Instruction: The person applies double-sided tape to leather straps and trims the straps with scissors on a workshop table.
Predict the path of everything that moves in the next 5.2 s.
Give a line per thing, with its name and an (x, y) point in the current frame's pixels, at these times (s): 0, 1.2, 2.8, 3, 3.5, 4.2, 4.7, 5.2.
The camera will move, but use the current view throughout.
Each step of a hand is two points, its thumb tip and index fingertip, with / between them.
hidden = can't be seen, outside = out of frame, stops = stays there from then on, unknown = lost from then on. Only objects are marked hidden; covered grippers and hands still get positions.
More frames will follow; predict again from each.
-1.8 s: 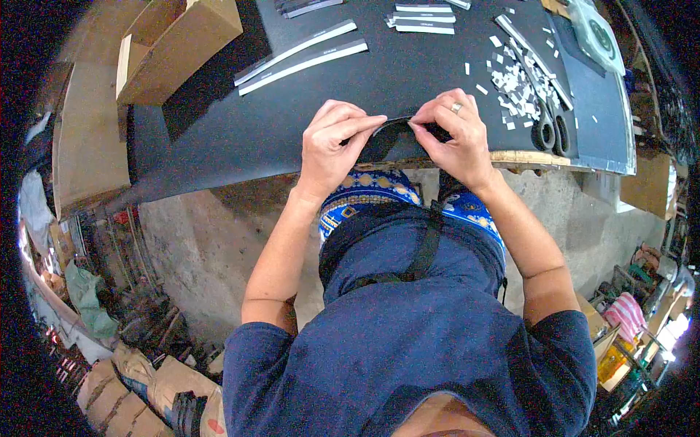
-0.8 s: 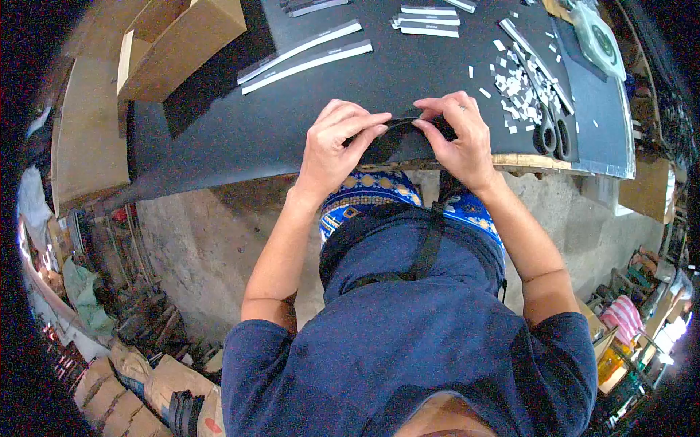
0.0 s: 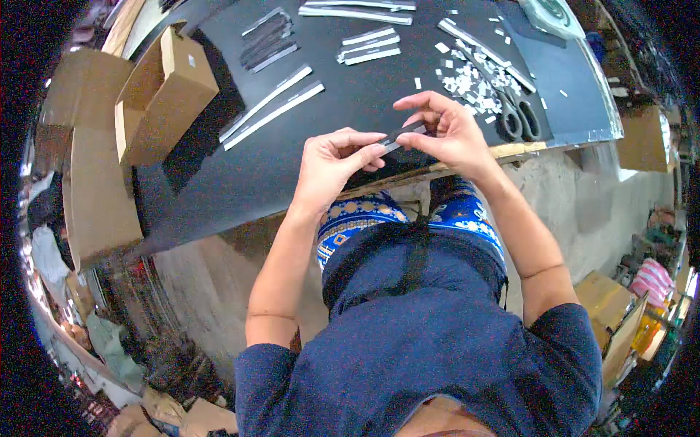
short taped leather strap: (398, 139) (415, 131) (408, 137) (408, 137) (407, 137) (410, 122) (391, 127) (389, 126)
left hand: (379, 148)/(383, 138) (402, 138)/(402, 132) unknown
right hand: (403, 140)/(396, 107) (435, 132)/(437, 106) (434, 130)/(434, 118) unknown

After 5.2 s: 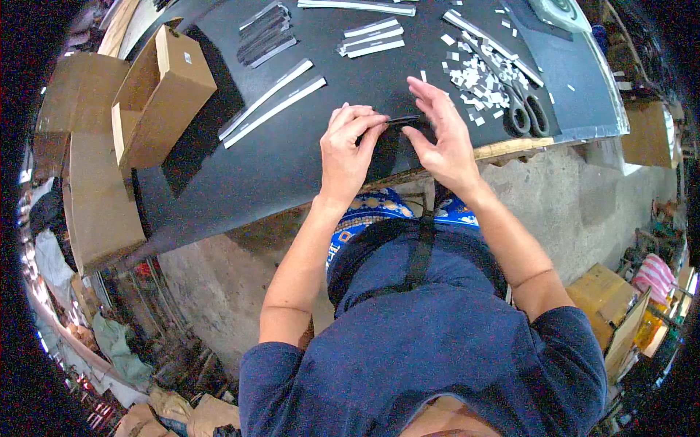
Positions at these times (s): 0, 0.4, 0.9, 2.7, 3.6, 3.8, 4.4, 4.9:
short taped leather strap: (394, 121) (375, 126) stops
left hand: (381, 126)/(383, 117) (371, 135)/(368, 109) (357, 139)/(356, 127) stops
right hand: (416, 132)/(417, 79) (404, 122)/(401, 118) (405, 122)/(401, 117) (410, 137)/(410, 132) (405, 133)/(407, 129) (404, 134)/(403, 128) stops

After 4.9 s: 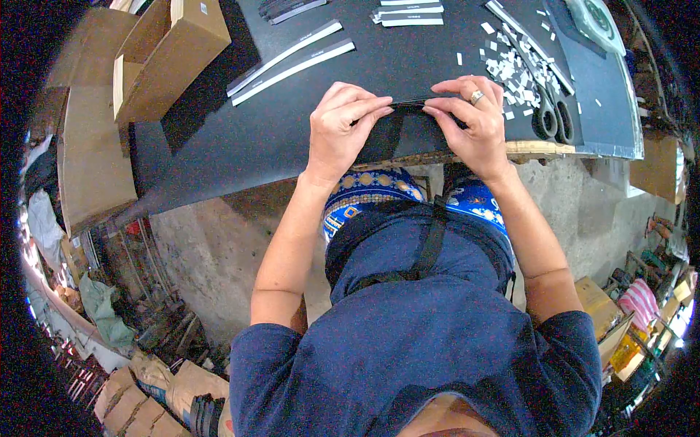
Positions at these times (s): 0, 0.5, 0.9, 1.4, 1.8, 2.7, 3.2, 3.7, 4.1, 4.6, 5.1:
black-handled scissors: (547, 97) (547, 97) (547, 97) (547, 97) (546, 95) (568, 128) (522, 138) (522, 134) (522, 131) (524, 133) (539, 111)
short taped leather strap: (407, 104) (407, 103) (411, 102) (454, 105) (459, 95) (474, 80) (477, 88) (478, 90) (479, 90) (479, 89) (486, 108)
left hand: (386, 110)/(388, 99) (384, 109)/(387, 101) (387, 108)/(388, 101) (438, 113)/(438, 103) (455, 92)/(452, 89) (470, 74)/(470, 73) (479, 78)/(478, 80) (481, 83)/(480, 84) (483, 84)/(481, 85) (483, 80)/(482, 82) (492, 103)/(488, 103)
right hand: (435, 110)/(435, 106) (419, 112)/(412, 80) (430, 106)/(421, 73) (458, 110)/(456, 69) (563, 113)/(573, 93) (559, 143)/(561, 121) (516, 164)/(515, 152) (514, 159)/(512, 145) (513, 156)/(513, 145) (517, 154)/(515, 142) (524, 139)/(525, 121)

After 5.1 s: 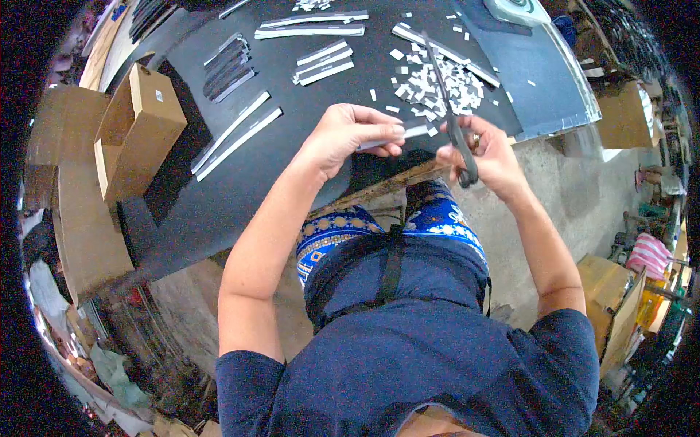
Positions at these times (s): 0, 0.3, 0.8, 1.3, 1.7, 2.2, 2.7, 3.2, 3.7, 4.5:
black-handled scissors: (452, 118) (435, 128) (452, 110) (441, 125) (439, 165) (435, 162) (435, 161) (439, 158) (442, 154) (450, 107)
short taped leather strap: (397, 134) (415, 155) (402, 128) (395, 134) (375, 153) (378, 160) (379, 159) (382, 154) (387, 142) (316, 128)
left hand: (399, 129)/(400, 129) (415, 156)/(416, 154) (390, 126)/(397, 117) (383, 110)/(392, 108) (388, 128)/(390, 132) (396, 136)/(397, 140) (399, 136)/(403, 141) (403, 130)/(404, 135) (406, 121)/(409, 127) (293, 133)/(295, 136)
right hand: (439, 151)/(442, 133) (428, 162)/(433, 128) (425, 144)/(438, 117) (419, 155)/(435, 129) (435, 203)/(439, 176) (429, 201)/(434, 175) (428, 199)/(437, 176) (429, 191)/(439, 174) (431, 180)/(443, 173) (468, 126)/(469, 110)

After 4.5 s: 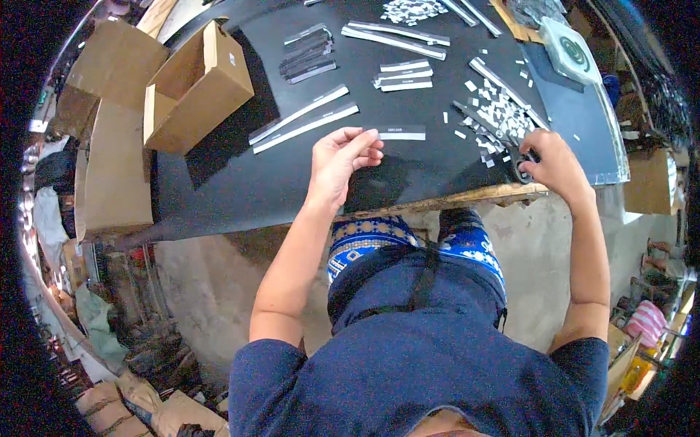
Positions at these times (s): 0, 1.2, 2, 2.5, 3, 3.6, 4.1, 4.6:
short taped leather strap: (396, 133) (394, 141) (420, 127) (418, 148) (409, 156) (408, 165) stops
short taped leather strap: hidden hidden (396, 141) (409, 68) (406, 74) stops
long taped leather strap: (305, 126) (305, 126) (305, 126) (305, 126) (305, 126) (304, 125) (306, 126) (323, 129)
left hand: (374, 132)/(373, 136) (373, 138)/(373, 143) (375, 128)/(377, 140) (394, 60)/(391, 74) (331, 91)/(329, 86) (317, 124)/(308, 115) (318, 125)/(309, 117) (334, 129)/(332, 121)
right hand: (522, 165)/(526, 152) (412, 150)/(411, 134) (436, 144)/(440, 130) (435, 163)/(440, 148) (429, 165)/(431, 150) (421, 171)/(422, 151) (347, 106)/(350, 93) (373, 119)/(368, 106)

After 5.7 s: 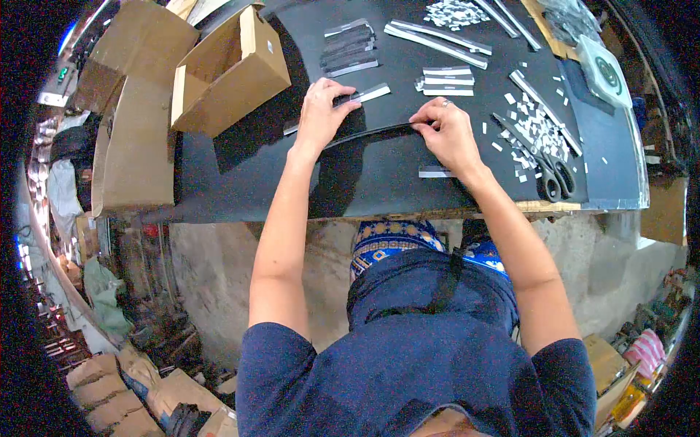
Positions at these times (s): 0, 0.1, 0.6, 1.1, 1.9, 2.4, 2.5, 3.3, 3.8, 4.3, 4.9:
long taped leather strap: (367, 133) (368, 132) (366, 133) (369, 133) (371, 154) (370, 155) (369, 156) (368, 155) (368, 155) (368, 155) (387, 142)
long taped leather strap: (339, 104) (340, 102) (342, 105) (350, 105) (352, 113) stops
left hand: (356, 102)/(351, 88) (356, 102)/(350, 90) (357, 105)/(349, 92) (358, 103)/(354, 95) (369, 116)/(366, 102) (369, 116)/(364, 107) (368, 117)/(364, 108) (369, 117)/(362, 108) (368, 112)/(365, 104) (365, 111)/(365, 105) (395, 137)/(392, 130)
right hand: (416, 125)/(416, 120) (418, 125)/(415, 119) (418, 125)/(414, 120) (418, 124)/(415, 119) (420, 131)/(415, 126) (420, 132)/(415, 127) (419, 132)/(415, 127) (421, 130)/(417, 124) (421, 131)/(416, 125) (421, 131)/(417, 125) (428, 133)/(424, 128)

